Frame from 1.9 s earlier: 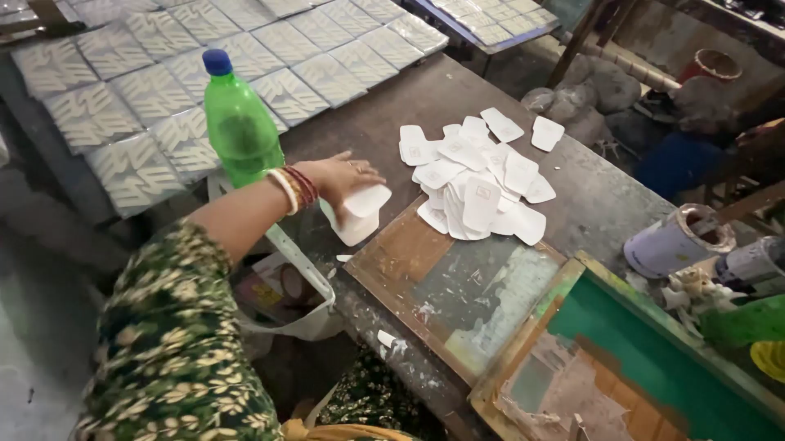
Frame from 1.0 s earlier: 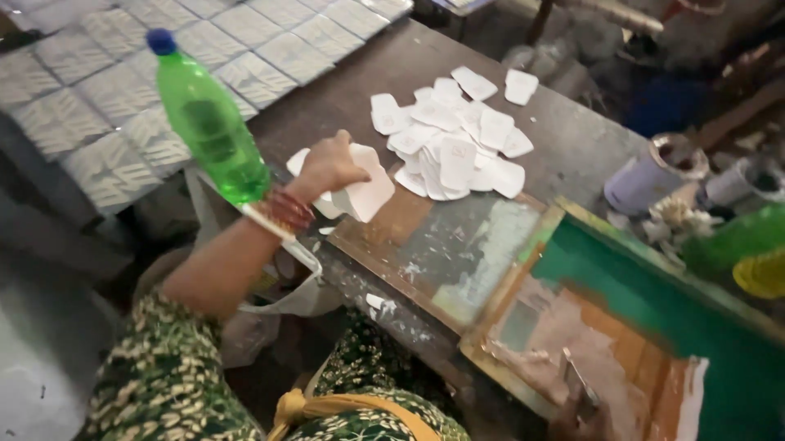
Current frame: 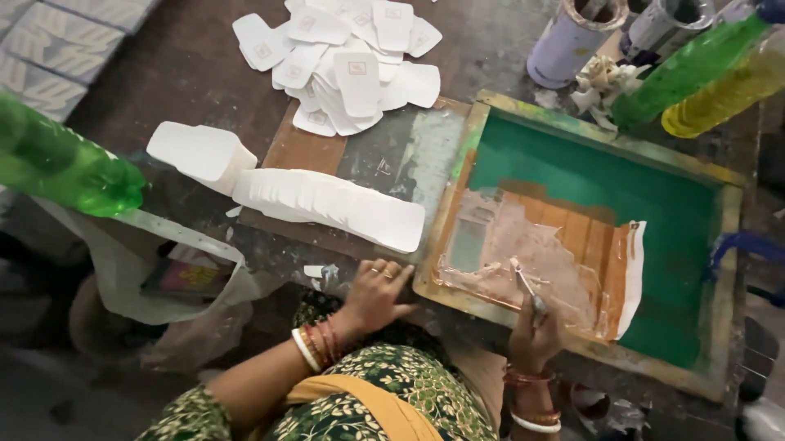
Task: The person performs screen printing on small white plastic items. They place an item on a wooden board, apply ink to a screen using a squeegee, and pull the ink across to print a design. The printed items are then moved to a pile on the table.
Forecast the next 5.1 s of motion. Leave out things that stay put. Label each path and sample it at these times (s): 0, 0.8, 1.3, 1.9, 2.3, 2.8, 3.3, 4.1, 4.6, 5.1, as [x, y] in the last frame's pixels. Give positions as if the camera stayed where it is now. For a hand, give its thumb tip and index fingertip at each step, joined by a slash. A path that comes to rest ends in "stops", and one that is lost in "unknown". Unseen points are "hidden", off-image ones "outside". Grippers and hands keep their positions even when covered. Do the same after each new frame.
wooden screen printing frame with green mesh: [579, 243] [637, 198] [649, 221] [649, 215] [650, 218] [564, 224] [564, 224] [663, 204] [653, 205] [652, 212]
small ink-covered squeegee: [526, 285] [713, 367] [722, 372] [712, 359] [704, 346] [520, 279] [470, 232] [697, 335] [690, 334] [685, 337]
white plastic piece: hidden [410, 243] [438, 230] [443, 227] [443, 235] [416, 227] [416, 227] [446, 225] [354, 64] [354, 64]
white plastic piece: hidden hidden hidden hidden hidden hidden hidden hidden [382, 219] [427, 240]
left hand: [419, 306]/[408, 265] [429, 275]/[432, 268] [453, 271]/[466, 263] [458, 259]/[470, 254] [453, 276]/[472, 272] [418, 304]/[394, 290] [423, 307]/[400, 290] [427, 195]/[424, 194] [399, 244]/[400, 236] [441, 271]/[444, 265]
right hand: [528, 299]/[534, 300] [709, 389]/[726, 400] [725, 407]/[744, 411] [716, 385]/[727, 391] [710, 373]/[721, 374] [517, 290]/[522, 284] [477, 242]/[470, 233] [688, 359]/[709, 366] [687, 365]/[707, 367] [683, 364]/[706, 369]

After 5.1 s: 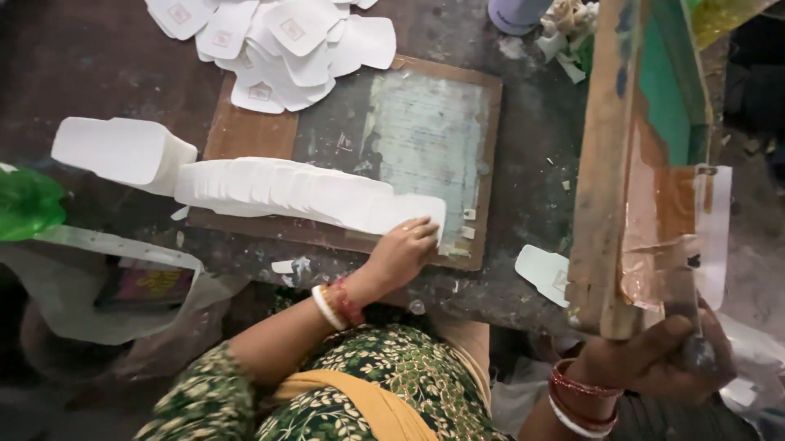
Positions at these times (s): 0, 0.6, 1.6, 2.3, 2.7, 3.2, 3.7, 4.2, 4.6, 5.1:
wooden screen printing frame with green mesh: [644, 165] [643, 163] [553, 186] [621, 157] [629, 152] [632, 151] [613, 159] [550, 175] stops
small ink-covered squeegee: [684, 294] [682, 289] [450, 252] [614, 295] [644, 299] [651, 286] [579, 287] [505, 243] [504, 245] [555, 232]
white plastic piece: [408, 214] [430, 207] [405, 206] [356, 83] [288, 44] stops
white plastic piece: hidden hidden hidden hidden [356, 200] [427, 199] [399, 202] stops
left hand: [426, 245]/[429, 238] [445, 250]/[459, 241] [416, 282]/[397, 272] [367, 138]/[356, 129] [395, 221]/[392, 208] [446, 239]/[461, 222] [452, 289]/[465, 283] [414, 281]/[396, 271] stops
right hand: [685, 323]/[704, 322] [679, 317]/[696, 316] [459, 281]/[449, 261] [612, 305]/[624, 301] [641, 323]/[650, 316] [650, 311]/[666, 309] [580, 280]/[596, 278] [528, 262]/[510, 253] [522, 263]/[509, 263] [574, 249]/[563, 239]

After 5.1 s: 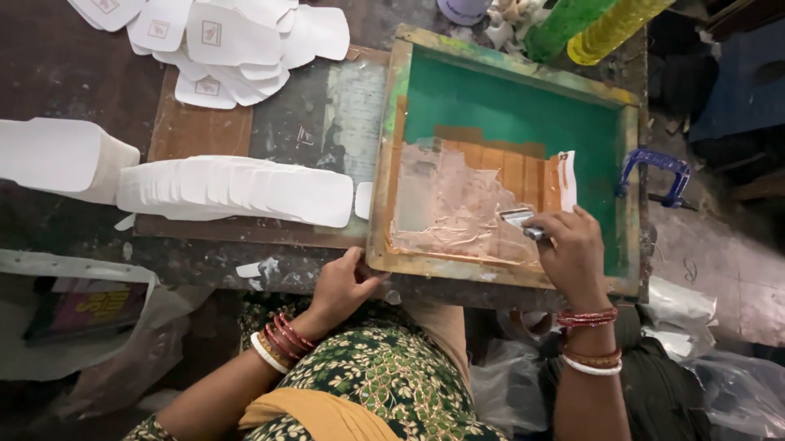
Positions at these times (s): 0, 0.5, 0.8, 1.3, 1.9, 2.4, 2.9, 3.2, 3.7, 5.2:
wooden screen printing frame with green mesh: [509, 162] [509, 162] [509, 162] [509, 162] [509, 162] [509, 162] [509, 162] [509, 162] [509, 162] [580, 133]
small ink-covered squeegee: [520, 220] [547, 201] [539, 220] [550, 203] [559, 190] [562, 222] [533, 201] [492, 242] [422, 187] [603, 272]
left hand: [385, 275]/[366, 268] [386, 274]/[368, 264] [388, 273]/[371, 263] [388, 272]/[370, 265] [388, 272]/[370, 266] [387, 273]/[368, 266] [386, 276]/[369, 269] [386, 277]/[364, 271] [395, 284]/[364, 275] [345, 219]/[343, 201]
right hand: [538, 235]/[528, 226] [550, 204]/[555, 188] [547, 225]/[551, 209] [556, 206]/[561, 190] [556, 190]/[562, 183] [559, 225]/[564, 217] [525, 199]/[537, 200] [490, 248]/[499, 242] [428, 195]/[427, 185] [602, 284]/[609, 285]

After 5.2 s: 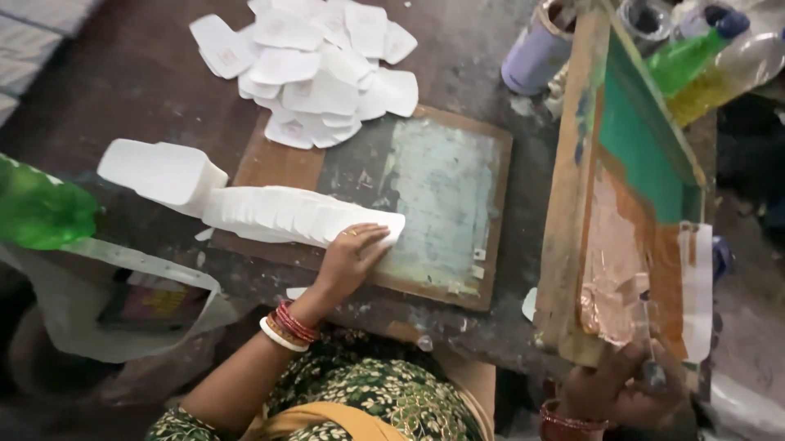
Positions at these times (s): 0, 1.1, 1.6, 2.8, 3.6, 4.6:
wooden screen printing frame with green mesh: [623, 196] [598, 204] [553, 242] [610, 210] [629, 199] [629, 193]
small ink-covered squeegee: [643, 333] [588, 313] [460, 228] [591, 314] [646, 320] [646, 315]
white plastic piece: [370, 228] [422, 247] [422, 247] [335, 61] stops
white plastic piece: hidden hidden hidden hidden [378, 226] [436, 239]
left hand: [391, 252]/[390, 236] [448, 304]/[460, 297] [417, 319]/[397, 302] [375, 226]/[372, 203] [407, 247]/[402, 246] [454, 281]/[468, 274]
right hand: [641, 344]/[650, 348] [586, 318]/[593, 324] [470, 240]/[462, 227] [596, 332]/[607, 329] [645, 339]/[659, 343] [649, 337]/[664, 338]

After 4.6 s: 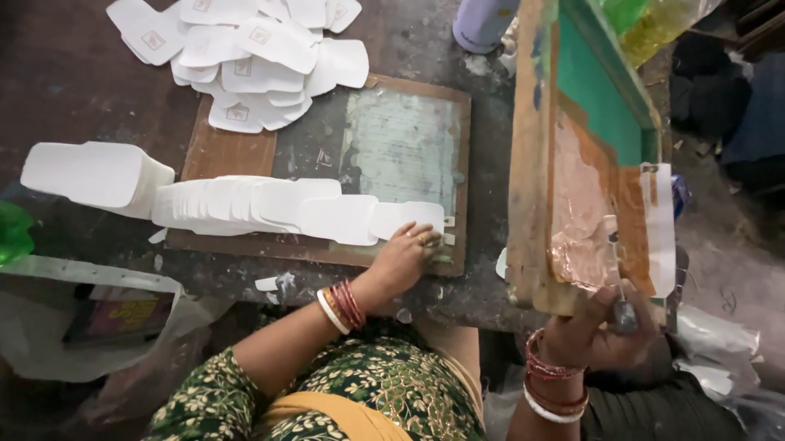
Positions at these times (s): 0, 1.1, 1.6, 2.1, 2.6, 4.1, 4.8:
wooden screen printing frame with green mesh: [586, 153] [611, 161] [599, 157] [521, 202] [521, 202] [603, 168] [519, 195]
small ink-covered squeegee: [611, 269] [651, 285] [628, 271] [441, 209] [425, 264] [647, 288] [437, 243]
white plastic piece: [407, 220] [414, 210] [410, 226] hidden hidden [283, 103] [283, 103]
white plastic piece: [339, 219] [339, 219] [339, 219] [339, 219] [339, 219] [410, 219] [376, 227]
left hand: [430, 260]/[443, 252] [433, 249]/[445, 234] [435, 272]/[448, 265] [423, 313]/[402, 315] [389, 298]/[366, 291] [432, 254]/[443, 244] [400, 289]/[384, 290]
right hand: [615, 290]/[629, 289] [645, 312]/[663, 312] [622, 295]/[636, 291] [449, 222]/[450, 220] [435, 290]/[424, 271] [645, 313]/[660, 312] [455, 260]/[454, 247]

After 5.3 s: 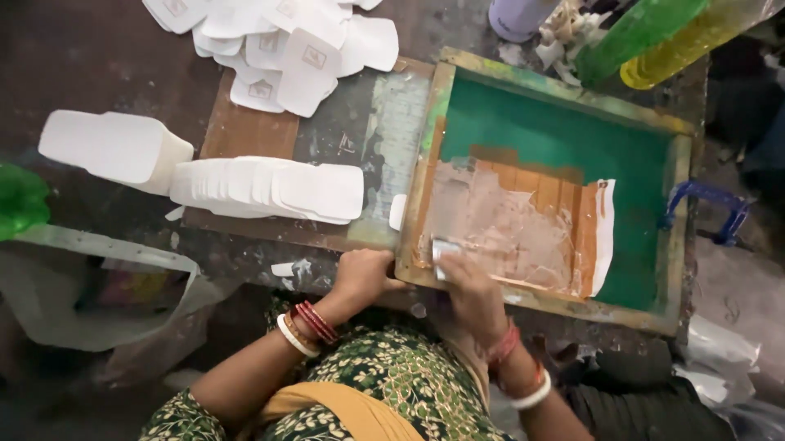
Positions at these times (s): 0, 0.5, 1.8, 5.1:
wooden screen printing frame with green mesh: [548, 194] [596, 169] [628, 161] [562, 200]
small ink-covered squeegee: [445, 254] [568, 273] [649, 292] hidden
white plastic piece: [397, 211] [440, 221] [265, 79] hidden
white plastic piece: hidden [321, 189] [425, 214] hidden
green plastic bottle with blue cap: [638, 37] [638, 37] [638, 37] [594, 177]
left hand: [410, 287]/[386, 272] [414, 208]/[408, 186] [442, 251]/[457, 239] [546, 154]/[582, 121]
right hand: [448, 275]/[440, 255] [570, 287]/[584, 283] [642, 309]/[659, 309] unknown

